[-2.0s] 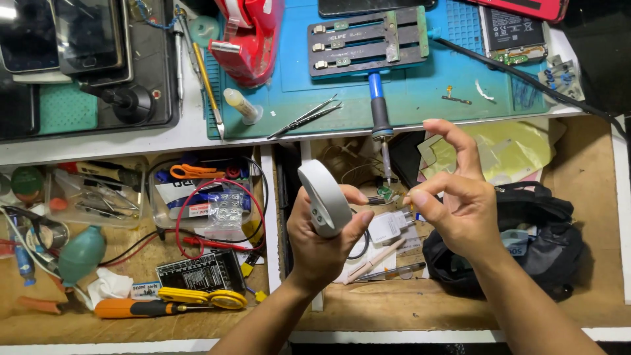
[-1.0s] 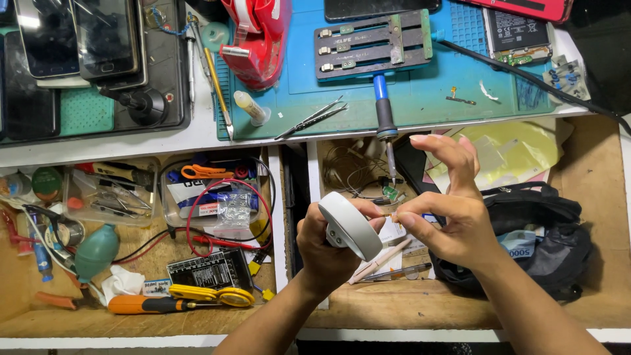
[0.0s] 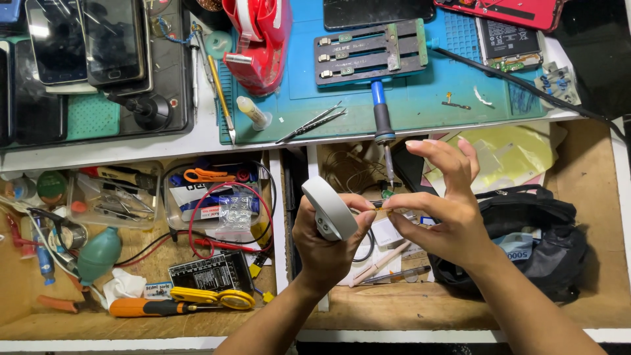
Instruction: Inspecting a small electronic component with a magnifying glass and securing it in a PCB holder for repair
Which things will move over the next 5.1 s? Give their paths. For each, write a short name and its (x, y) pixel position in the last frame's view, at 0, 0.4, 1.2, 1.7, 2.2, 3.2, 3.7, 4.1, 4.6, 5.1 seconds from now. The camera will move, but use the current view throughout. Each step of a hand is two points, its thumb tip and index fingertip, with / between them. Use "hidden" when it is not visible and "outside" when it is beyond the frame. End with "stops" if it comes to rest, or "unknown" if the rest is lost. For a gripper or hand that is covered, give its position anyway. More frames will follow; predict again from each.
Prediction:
white handheld magnifying glass: (328, 211) (328, 208) (337, 209) (337, 213) (335, 207) (332, 207) (310, 176) (223, 201) (212, 229) (208, 230)
tiny orange flex cable component: (383, 209) (381, 206) (386, 208) (386, 207) (400, 206) (399, 200) (445, 151) (480, 134) (466, 148) (455, 169)
left hand: (371, 214)/(341, 205) (370, 209)/(340, 206) (376, 214)/(344, 209) (375, 215)/(345, 208) (371, 213)/(341, 208) (369, 212)/(338, 211) (334, 199)/(299, 172) (233, 227)/(205, 205) (224, 248)/(197, 234) (219, 248)/(192, 237)
right hand: (389, 208)/(386, 210) (388, 207)/(385, 205) (392, 213)/(387, 210) (399, 206)/(396, 213) (409, 201)/(406, 209) (411, 199)/(402, 196) (455, 153)/(447, 159) (491, 135)/(475, 141) (477, 147)/(464, 154) (470, 173)/(458, 180)

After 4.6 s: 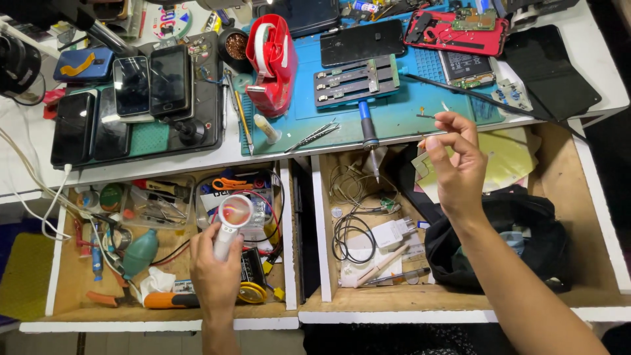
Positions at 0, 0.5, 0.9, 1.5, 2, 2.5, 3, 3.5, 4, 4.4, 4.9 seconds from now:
white handheld magnifying glass: (231, 223) (228, 226) (224, 219) (325, 181) (329, 207) (329, 208) (325, 205) (325, 188) (315, 184) stops
tiny orange flex cable component: (422, 142) (411, 156) (412, 157) (384, 181) (365, 196) (363, 196) (366, 193) (368, 191) (385, 181) stops
left hand: (239, 240)/(219, 227) (236, 240)/(215, 230) (241, 232)/(212, 221) (364, 186)/(345, 184) (363, 200)/(339, 199) (358, 198)/(337, 200) (355, 194)/(333, 199) (361, 192)/(343, 187) (348, 185)/(330, 177) stops
right hand: (429, 140)/(422, 147) (420, 156)/(416, 165) (419, 157)/(414, 160) (389, 178)/(386, 182) (372, 192)/(373, 199) (370, 194)/(370, 198) (376, 186)/(366, 180) (371, 190)/(375, 189) (391, 184)/(391, 184) stops

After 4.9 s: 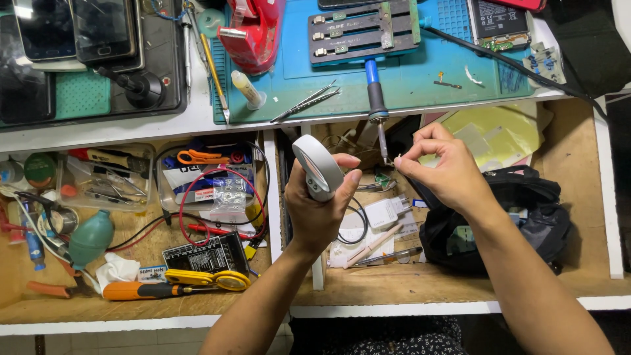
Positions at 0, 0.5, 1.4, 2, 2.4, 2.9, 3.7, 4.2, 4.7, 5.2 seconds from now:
white handheld magnifying glass: (317, 170) (317, 170) (317, 170) (318, 169) (316, 170) (325, 176) (334, 185) (340, 191) (340, 185) (338, 183)
tiny orange flex cable component: (392, 162) (392, 162) (388, 163) (389, 162) (397, 161) (412, 199) (395, 216) (394, 208) (393, 205) (391, 202)
left hand: (356, 171)/(337, 163) (359, 170)/(338, 164) (359, 170)/(338, 164) (358, 171)/(339, 165) (357, 170)/(336, 164) (372, 191)/(352, 187) (386, 227)/(360, 201) (392, 224)/(359, 208) (391, 215)/(359, 203) (389, 211)/(358, 195)
right hand: (398, 165)/(401, 165) (400, 165)/(402, 165) (396, 165)/(400, 166) (397, 166)/(399, 165) (406, 164)/(408, 162) (420, 186)/(482, 207) (406, 201)/(406, 230) (403, 194)/(401, 221) (398, 200)/(399, 216) (375, 198)/(395, 213)

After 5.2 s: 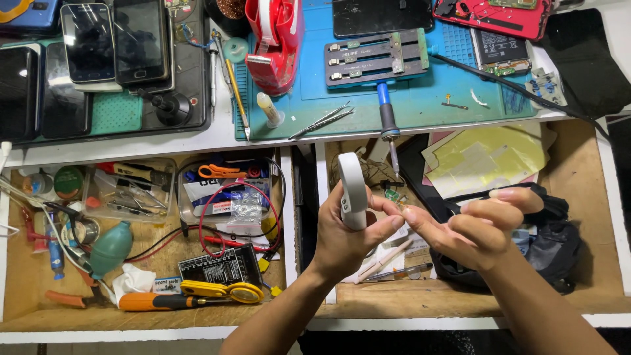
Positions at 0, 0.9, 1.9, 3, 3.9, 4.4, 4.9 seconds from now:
white handheld magnifying glass: (352, 192) (350, 192) (403, 193) (413, 196) stops
tiny orange flex cable component: (403, 210) (402, 205) hidden (417, 161) stops
left hand: (401, 219)/(371, 204) (399, 213)/(371, 202) (404, 218)/(378, 189) (406, 216)/(385, 188) stops
right hand: (388, 207)/(407, 220) (407, 200)/(405, 202) (420, 175)/(419, 175) (415, 171)/(420, 168) (420, 172)/(426, 164) stops

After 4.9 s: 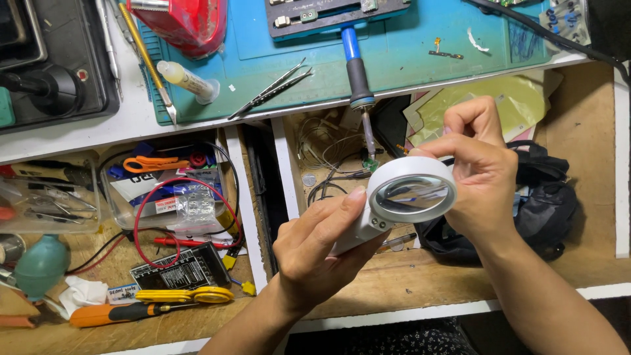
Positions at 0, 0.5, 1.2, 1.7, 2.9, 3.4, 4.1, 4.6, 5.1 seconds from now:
white handheld magnifying glass: (396, 202) (396, 203) (394, 204) (395, 204) (395, 205) (395, 206) (360, 233) (118, 311) outside
tiny orange flex cable component: (402, 149) (405, 149) (405, 144) (405, 143) (407, 144) (407, 144) (453, 80) (444, 116) (450, 117)
left hand: (387, 226)/(357, 197) (386, 226)/(356, 197) (384, 226)/(353, 199) (384, 225)/(355, 199) (387, 225)/(355, 201) (387, 226)/(355, 200) (362, 241)/(314, 218) (127, 312)/(116, 274) (103, 275)/(102, 246)
right hand: (402, 162)/(412, 151) (402, 162)/(411, 151) (410, 152)/(414, 143) (412, 150)/(412, 145) (417, 145)/(412, 147) (418, 144)/(413, 147) (465, 87)/(450, 96) (454, 111)/(446, 115) (460, 123)/(444, 126)

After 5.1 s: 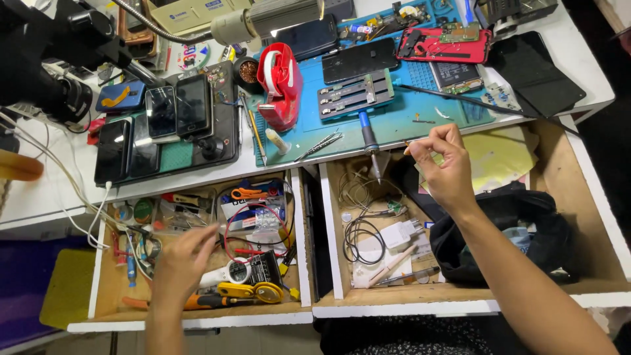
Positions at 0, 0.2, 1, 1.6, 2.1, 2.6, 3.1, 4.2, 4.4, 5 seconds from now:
tiny orange flex cable component: (407, 144) (411, 141) (424, 130) (440, 121) (445, 120) (462, 112) hidden hidden hidden hidden
blue-handled soldering iron: (369, 138) (369, 138) (369, 138) (369, 138) (371, 146) (372, 144) (373, 130) outside outside outside
grey slotted PCB holder: (355, 95) (355, 95) (357, 92) (354, 92) (359, 97) (367, 100) (367, 100) (367, 100) hidden hidden
left hand: (214, 242)/(217, 226) (296, 190)/(305, 183) (376, 116)/(356, 107) (363, 116)/(354, 97) (387, 139)/(372, 104) (383, 134)/(365, 111) (394, 119)/(392, 111) (506, 3)/outside outside outside
right hand: (411, 145)/(408, 151) (416, 142)/(413, 147) (429, 133)/(424, 140) (444, 124)/(437, 131) (453, 118)/(445, 126) (466, 113)/(457, 122) (470, 112)/(461, 125) (427, 135)/(425, 143) (423, 137)/(423, 145) (419, 137)/(419, 146)

